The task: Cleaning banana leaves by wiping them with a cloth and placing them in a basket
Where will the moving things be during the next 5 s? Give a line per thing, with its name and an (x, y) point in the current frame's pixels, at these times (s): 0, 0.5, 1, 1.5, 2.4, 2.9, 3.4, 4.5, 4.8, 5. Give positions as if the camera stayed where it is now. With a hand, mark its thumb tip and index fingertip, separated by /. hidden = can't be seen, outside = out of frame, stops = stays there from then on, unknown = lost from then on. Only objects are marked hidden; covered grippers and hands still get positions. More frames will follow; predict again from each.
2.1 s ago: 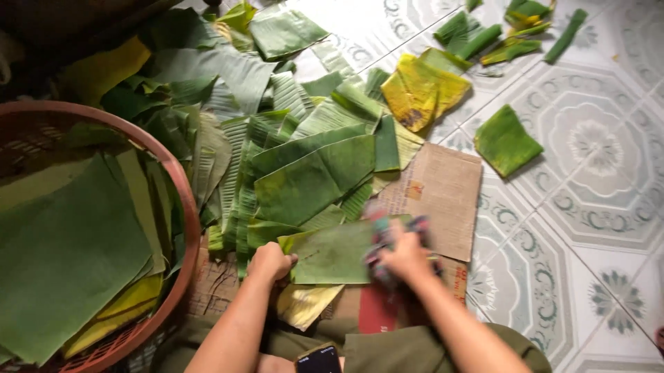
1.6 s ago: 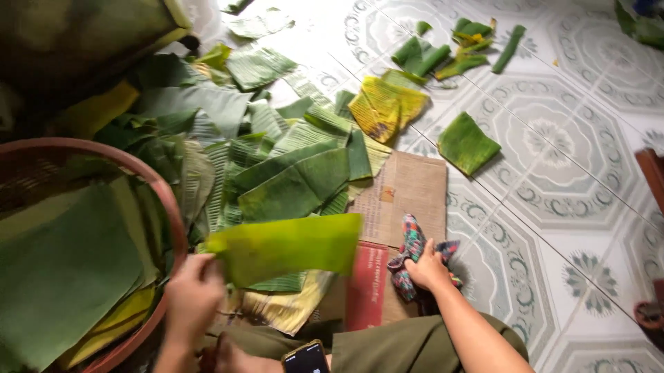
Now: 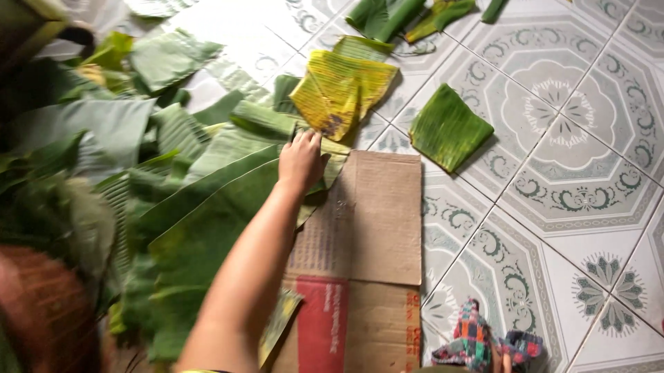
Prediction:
multicolored plaid cloth: hidden hidden (481, 333) (374, 255) (381, 297) (378, 284) (330, 251) (380, 317) (380, 332) (383, 328)
yellow banana leaf with brown patch: (340, 91) (343, 91) (264, 273) (268, 321) (255, 329) (273, 311) (277, 306) (286, 319) outside outside
left hand: (326, 161)/(318, 136) (331, 118)/(329, 117) (206, 246)/(210, 239) (234, 341)/(214, 350) (205, 325)/(200, 325) (245, 327)/(246, 313) (261, 333)/(237, 284) (249, 319)/(246, 319) outside outside

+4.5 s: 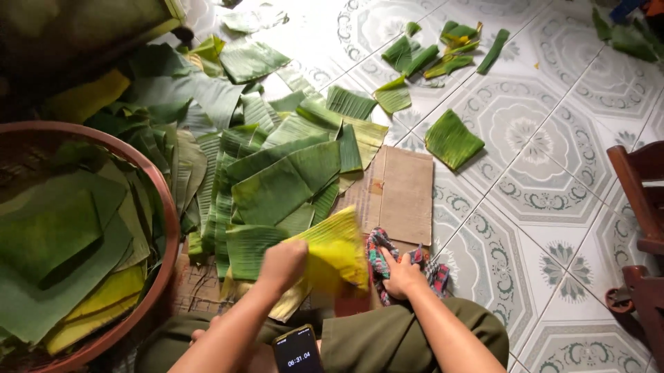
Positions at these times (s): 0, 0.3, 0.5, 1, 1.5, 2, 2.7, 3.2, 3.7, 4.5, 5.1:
yellow banana leaf with brown patch: (332, 254) (137, 222) (89, 253) stops
bunch of banana leaves: (282, 184) (282, 184) (282, 184) (282, 184) (276, 187) (269, 153) (276, 196) stops
long green banana leaf with yellowish end: hidden hidden hidden hidden hidden hidden (273, 177) (272, 177) (297, 184) (268, 226) (108, 125)
left hand: (302, 252)/(299, 253) (92, 291)/(83, 289) (209, 316)/(198, 322) (345, 213)/(334, 179) (316, 184)/(313, 171) (256, 147)/(258, 142) (250, 221)/(231, 215) (262, 217)/(274, 198) (277, 175)/(277, 183) (297, 257)/(287, 223) (41, 156)/(47, 148)
right hand: (383, 279)/(385, 249) (386, 281)/(384, 249) (376, 289)/(381, 249) (374, 287)/(383, 245) (371, 287)/(382, 244) (373, 289)/(383, 245) (388, 285)/(384, 246) stops

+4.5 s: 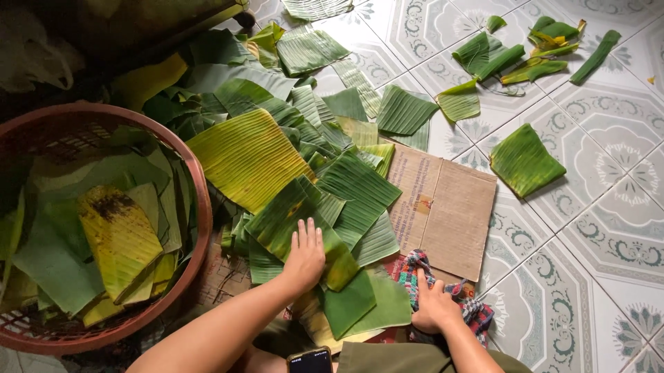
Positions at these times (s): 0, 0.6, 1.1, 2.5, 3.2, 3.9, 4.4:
multicolored plaid cloth: (441, 295) (442, 292) (465, 293) (381, 260) (472, 300) (385, 269) (468, 304)
long green banana leaf with yellowish end: (299, 228) (143, 120) (341, 223) (337, 234) (360, 271) (359, 270) (377, 283)
left hand: (324, 265)/(319, 228) (74, 150)/(84, 140) (402, 288)/(410, 299) (309, 253)/(297, 266) (314, 266)/(314, 274) (333, 276)/(318, 274) (335, 278)/(323, 277)
right hand: (418, 314)/(421, 269) (420, 315)/(422, 268) (444, 302)/(457, 268) (376, 272)/(385, 238) (459, 296)/(489, 267) (384, 271)/(382, 243) (444, 322)/(441, 282)

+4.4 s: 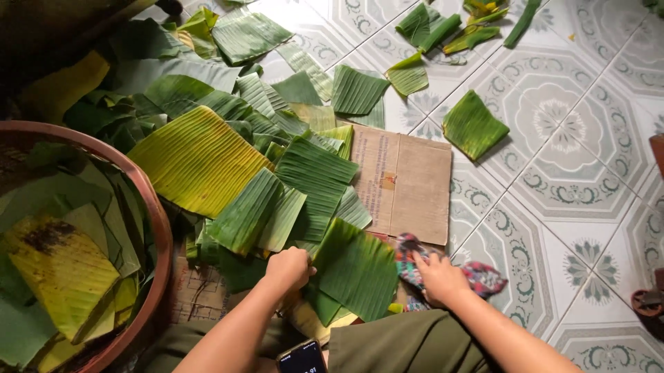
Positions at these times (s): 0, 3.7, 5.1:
multicolored plaid cloth: (441, 271) (490, 280) (370, 266)
long green banana leaf with yellowish end: (355, 267) (58, 207) (58, 207)
squarish green banana leaf with yellow corner: hidden (330, 226) (377, 229)
narrow folded banana leaf strip: hidden (300, 178) (324, 99)
left hand: (313, 270)/(301, 272) (290, 206)/(278, 201) (342, 278)/(321, 240)
right hand: (421, 292)/(414, 255) (481, 300)/(501, 279) (366, 283)/(361, 237)

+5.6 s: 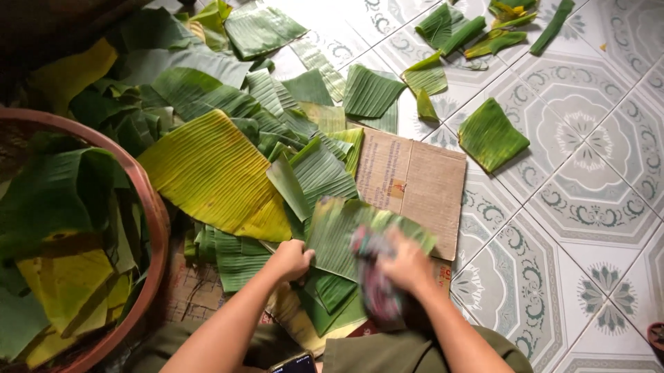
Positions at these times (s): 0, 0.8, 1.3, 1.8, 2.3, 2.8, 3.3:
multicolored plaid cloth: (379, 271) (421, 242) (450, 275) (405, 238) (344, 214) (422, 279) (403, 271)
squarish green banana leaf with yellow corner: (358, 236) (353, 249) (352, 228) (334, 226) (334, 226) (339, 227) (27, 255)
left hand: (314, 254)/(303, 259) (320, 261)/(302, 261) (310, 224)/(307, 222) (312, 282)/(321, 270) (320, 286)/(317, 277) (305, 282)/(315, 281) outside
right hand: (379, 259)/(388, 233) (410, 243)/(421, 216) (419, 281)/(458, 238) (384, 254)/(372, 236) (334, 226)/(344, 188) (408, 296)/(393, 266) (245, 317)/(223, 319)

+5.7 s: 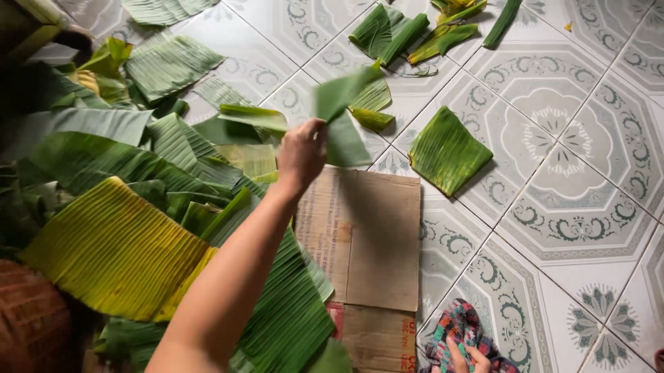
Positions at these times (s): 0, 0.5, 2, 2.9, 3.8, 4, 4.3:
multicolored plaid cloth: (465, 337) (460, 336) (394, 333) (259, 312) (488, 333) (485, 337) (488, 342)
dark green ribbed banana leaf piece: (342, 93) (217, 287) (259, 342) (271, 333) outside outside outside
left hand: (323, 128)/(326, 128) (195, 345)/(200, 357) outside (230, 321)/(217, 313) outside outside (231, 293)/(229, 278)
right hand: (437, 359)/(451, 340) (441, 364)/(442, 333) (371, 355)/(376, 303) (262, 325)/(261, 296) (467, 357)/(489, 326) (472, 368)/(492, 341) (474, 369)/(490, 343)

